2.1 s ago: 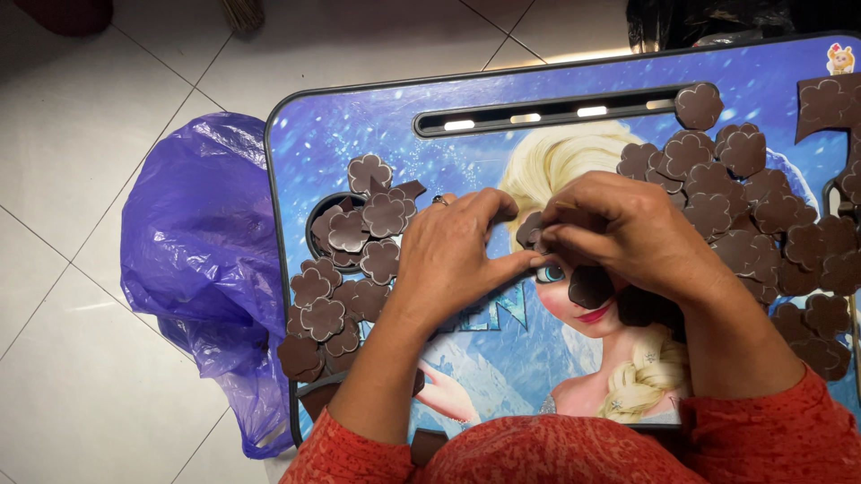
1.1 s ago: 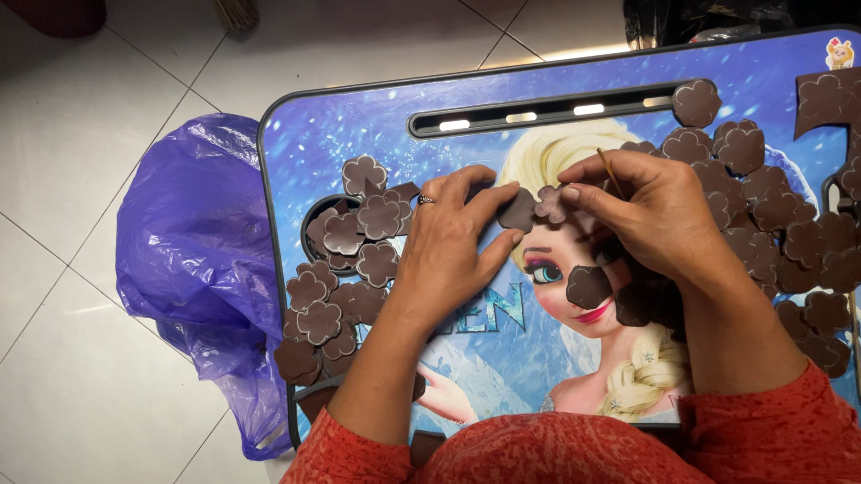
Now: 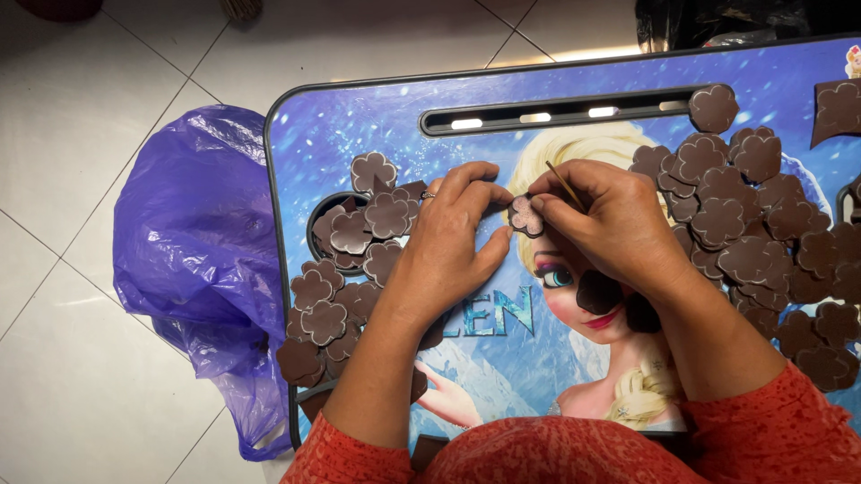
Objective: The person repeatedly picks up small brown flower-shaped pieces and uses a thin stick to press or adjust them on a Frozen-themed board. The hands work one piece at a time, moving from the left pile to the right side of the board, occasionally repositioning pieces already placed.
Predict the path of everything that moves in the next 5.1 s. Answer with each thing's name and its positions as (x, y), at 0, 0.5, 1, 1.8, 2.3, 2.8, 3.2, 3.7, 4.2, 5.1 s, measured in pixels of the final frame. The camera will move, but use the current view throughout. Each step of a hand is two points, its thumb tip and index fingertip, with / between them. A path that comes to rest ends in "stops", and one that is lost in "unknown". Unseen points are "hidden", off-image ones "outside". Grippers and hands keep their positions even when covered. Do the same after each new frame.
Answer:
thin wooden stick: (561, 181) (561, 183) (558, 185) (572, 192) (570, 196) (569, 196) (570, 196) (635, 179) (564, 227) (564, 227)
left hand: (506, 230)/(504, 197) (499, 223)/(506, 199) (503, 221)/(507, 203) (517, 220)/(505, 208) (518, 221)/(506, 206) (520, 227)/(506, 204) (520, 226)/(517, 198) (532, 275)/(530, 217) (520, 284)/(509, 291) (522, 284)/(510, 291)
right hand: (539, 198)/(535, 190) (541, 200)/(540, 190) (540, 203)/(539, 190) (560, 220)/(555, 199) (560, 221)/(553, 199) (560, 219)/(554, 199) (560, 218)/(553, 200) (641, 158)/(608, 175) (534, 226)/(535, 222) (533, 228)/(537, 228)

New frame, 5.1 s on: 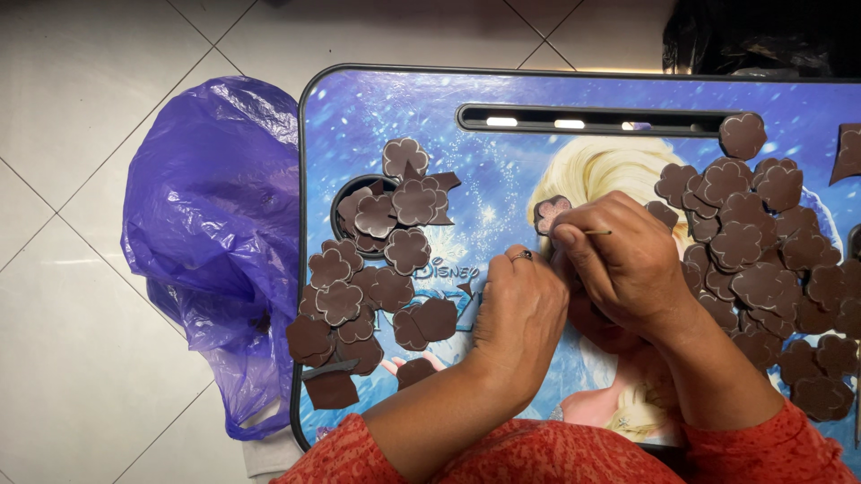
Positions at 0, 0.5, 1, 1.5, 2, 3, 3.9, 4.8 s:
thin wooden stick: (592, 233) (604, 218) (604, 210) (618, 211) (613, 206) (615, 203) (616, 202) (620, 210)
left hand: (536, 287)/(523, 293) (541, 276)/(541, 251) (544, 278)/(545, 236) (542, 287)/(541, 261) (544, 279)/(558, 218) (560, 283)/(558, 210) stops
right hand: (561, 230)/(564, 231) (570, 214)/(570, 214) (570, 200)/(570, 201) (583, 200)/(585, 201) (580, 195)/(579, 199) (599, 195)/(600, 199) (601, 193)/(602, 200) (602, 202)/(605, 208)

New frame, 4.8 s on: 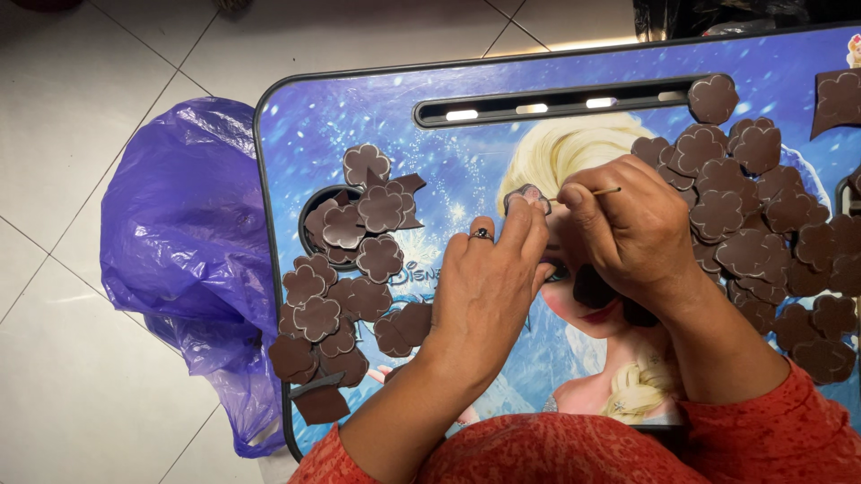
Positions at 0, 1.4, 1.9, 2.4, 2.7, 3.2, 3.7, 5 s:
thin wooden stick: (588, 194) (585, 206) (579, 212) (575, 216) (575, 217) (580, 214) (592, 199) (569, 220)
left hand: (544, 272)/(531, 194) (534, 223)/(529, 209) (526, 222)/(531, 208) (516, 221)/(530, 208) (514, 221)/(531, 205) (512, 224)/(531, 205) (510, 241)/(528, 202) (519, 277)/(513, 285)
right hand: (568, 187)/(573, 193) (560, 199)/(562, 207) (549, 212)/(554, 220) (543, 214)/(546, 216) (542, 214)/(543, 217) (553, 213)/(555, 221) (568, 192)/(566, 203) (532, 216)/(535, 214)

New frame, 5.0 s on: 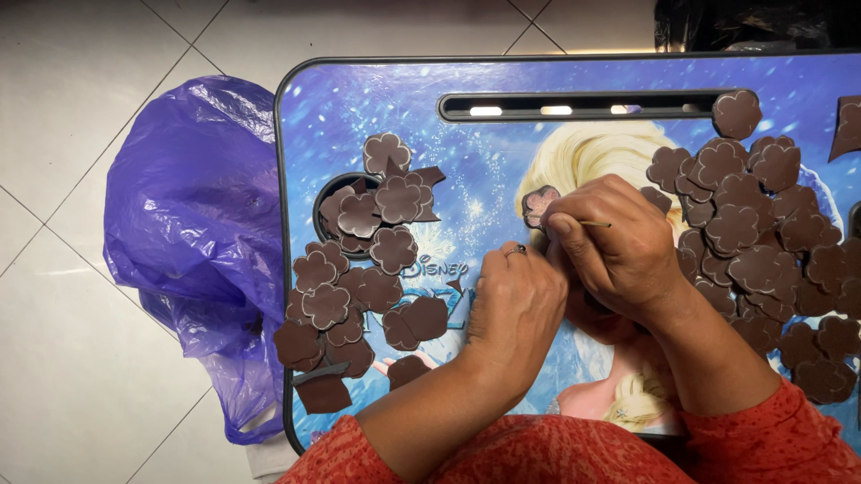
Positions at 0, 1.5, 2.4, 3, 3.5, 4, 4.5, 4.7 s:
thin wooden stick: (589, 223) hidden (801, 236) (605, 346) (780, 356) (770, 351) (760, 346) (755, 344)
pale pinkish flower template: (541, 204) (519, 174) (516, 174) (507, 169) stops
brown flower-shaped piece: (540, 207) (531, 212) (647, 210) stops
left hand: (529, 278)/(523, 286) (515, 170)/(497, 158) (513, 166)/(497, 156) (504, 161)/(489, 153) (504, 157)/(489, 147) (499, 159)/(485, 151) stops
right hand: (552, 217)/(555, 215) (558, 201)/(564, 184) (769, 257)/(796, 227) (616, 345)/(622, 307) (743, 365)/(781, 330) (840, 331)/(828, 323) (808, 338)/(828, 317) (730, 355)/(753, 320)

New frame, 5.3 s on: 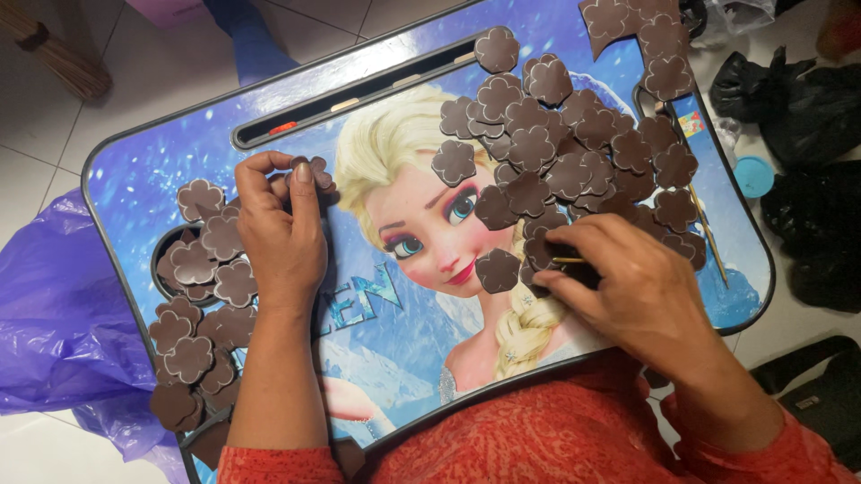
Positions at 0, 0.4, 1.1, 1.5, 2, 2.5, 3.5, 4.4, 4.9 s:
thin wooden stick: (568, 261) (614, 229) (591, 267) (584, 307) (532, 334) (489, 356) (538, 268) (466, 227) (452, 195)
pale pinkish flower template: (313, 173) (316, 174) (363, 184) (381, 190) (418, 264) (446, 318) (501, 242) (440, 238) (413, 235)
brown flower-shaped piece: hidden hidden hidden hidden hidden (336, 463) (336, 463) (403, 268) (416, 276)
left hand: (304, 166)/(291, 165) (306, 166)/(293, 167) (358, 189)/(344, 180) (373, 205)/(370, 177) (487, 372)/(471, 348) (283, 359)/(271, 345) (194, 311)/(191, 292) (391, 300)/(361, 274) (399, 303)/(381, 264)
right hand: (542, 278)/(559, 239) (590, 229)/(590, 219) (575, 240)/(587, 218) (570, 261)/(578, 251) (524, 319)/(523, 280) (484, 355)/(447, 307) (510, 246)/(507, 236) (456, 236)/(448, 224) (425, 221)/(418, 209)

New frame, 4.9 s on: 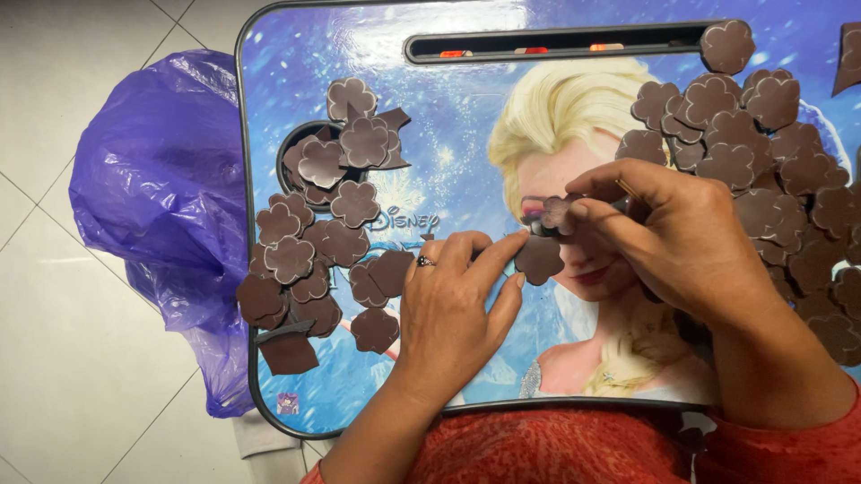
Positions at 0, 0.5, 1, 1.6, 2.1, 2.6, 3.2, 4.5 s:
thin wooden stick: (626, 188) (588, 238) (576, 245) (575, 252) (634, 234) (598, 281) (596, 274) (636, 279)
pale pinkish flower template: (558, 215) (542, 260) (536, 263) (534, 263) (544, 257) (542, 257) (541, 259) (568, 241)
left hand: (518, 280)/(519, 234) (530, 287)/(519, 248) (519, 282)/(513, 246) (516, 271)/(509, 245) (531, 277)/(514, 252) (530, 278)/(519, 249) (534, 280)/(519, 248) (547, 281)/(518, 237)
right hand: (582, 204)/(574, 189) (559, 253)/(547, 230) (550, 256)/(538, 233) (553, 259)/(539, 230) (607, 245)/(596, 205) (562, 284)/(566, 239) (567, 286)/(563, 242) (609, 249)/(599, 233)

